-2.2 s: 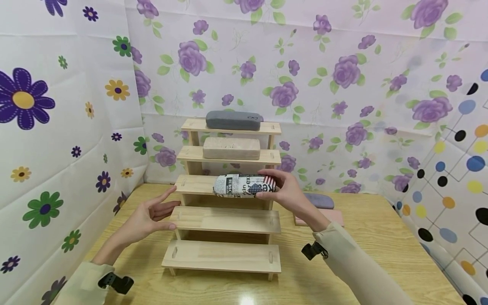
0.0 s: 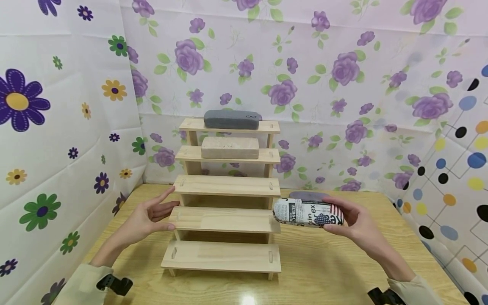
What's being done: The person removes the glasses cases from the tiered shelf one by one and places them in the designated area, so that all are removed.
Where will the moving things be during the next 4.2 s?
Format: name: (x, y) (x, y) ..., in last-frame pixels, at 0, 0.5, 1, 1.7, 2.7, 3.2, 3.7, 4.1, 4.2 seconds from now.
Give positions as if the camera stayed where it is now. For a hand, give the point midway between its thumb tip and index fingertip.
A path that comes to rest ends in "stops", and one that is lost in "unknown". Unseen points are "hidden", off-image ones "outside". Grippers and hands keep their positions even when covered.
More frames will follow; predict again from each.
newspaper-print glasses case: (308, 213) (325, 221) (330, 228) (333, 234) (325, 234) stops
right hand: (319, 208) (334, 216) (338, 223) (338, 228) (330, 228) stops

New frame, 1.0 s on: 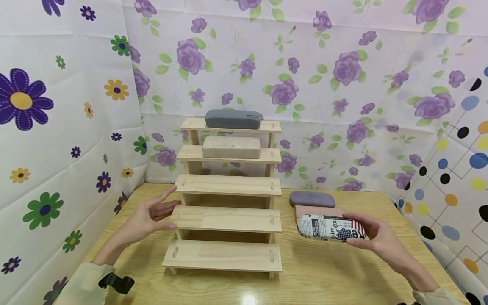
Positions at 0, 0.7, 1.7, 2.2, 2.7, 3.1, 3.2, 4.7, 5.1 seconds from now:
right hand: (339, 222) (339, 228) (331, 228) (331, 230) (330, 231) (331, 231) (331, 231) (331, 226) (326, 223)

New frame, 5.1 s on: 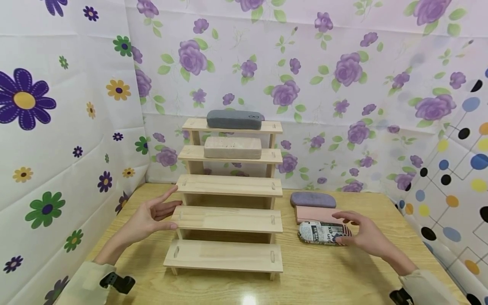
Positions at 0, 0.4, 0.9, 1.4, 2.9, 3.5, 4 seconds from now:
right hand: (327, 224) (314, 219) (299, 199) (276, 176) (251, 145) (253, 147) (249, 147)

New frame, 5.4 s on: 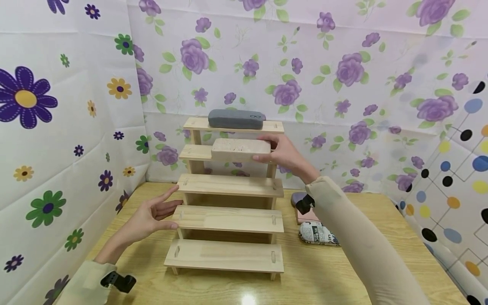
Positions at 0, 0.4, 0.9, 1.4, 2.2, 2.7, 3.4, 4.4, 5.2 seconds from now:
beige rectangular glasses case: (241, 151) (241, 151) (242, 150) (246, 151) (258, 165) (275, 182) (302, 204) (329, 232) (339, 255)
right hand: (251, 149) (252, 147) (254, 147) (258, 148) (271, 163) (287, 179) (313, 201) (340, 226) (347, 245)

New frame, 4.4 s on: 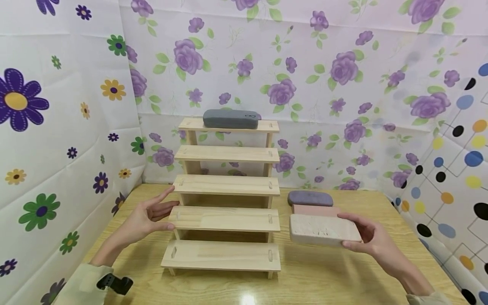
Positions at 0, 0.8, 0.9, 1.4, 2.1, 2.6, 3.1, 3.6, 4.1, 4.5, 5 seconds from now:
beige rectangular glasses case: (325, 230) (335, 253) (335, 254) (334, 254) stops
right hand: (336, 224) (344, 243) (343, 243) (340, 244) (338, 249) (337, 250) (337, 250) (338, 249) (338, 243) (326, 224) (302, 201)

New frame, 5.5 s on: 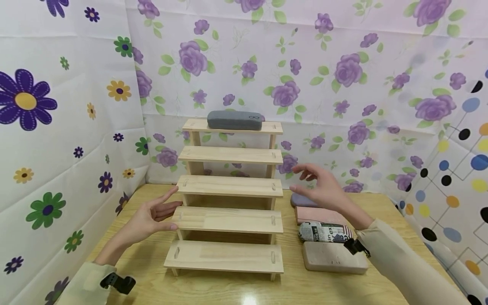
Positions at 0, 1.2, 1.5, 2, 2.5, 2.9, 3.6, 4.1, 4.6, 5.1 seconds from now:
dark gray glasses case: (235, 120) (235, 120) (236, 120) (240, 121) (241, 122) (243, 126) (248, 133) (259, 147) (273, 165) (292, 181)
right hand: (287, 178) (249, 118) (250, 120) (251, 120) (250, 121) (252, 124) (259, 132) (270, 146) (284, 164) (302, 179)

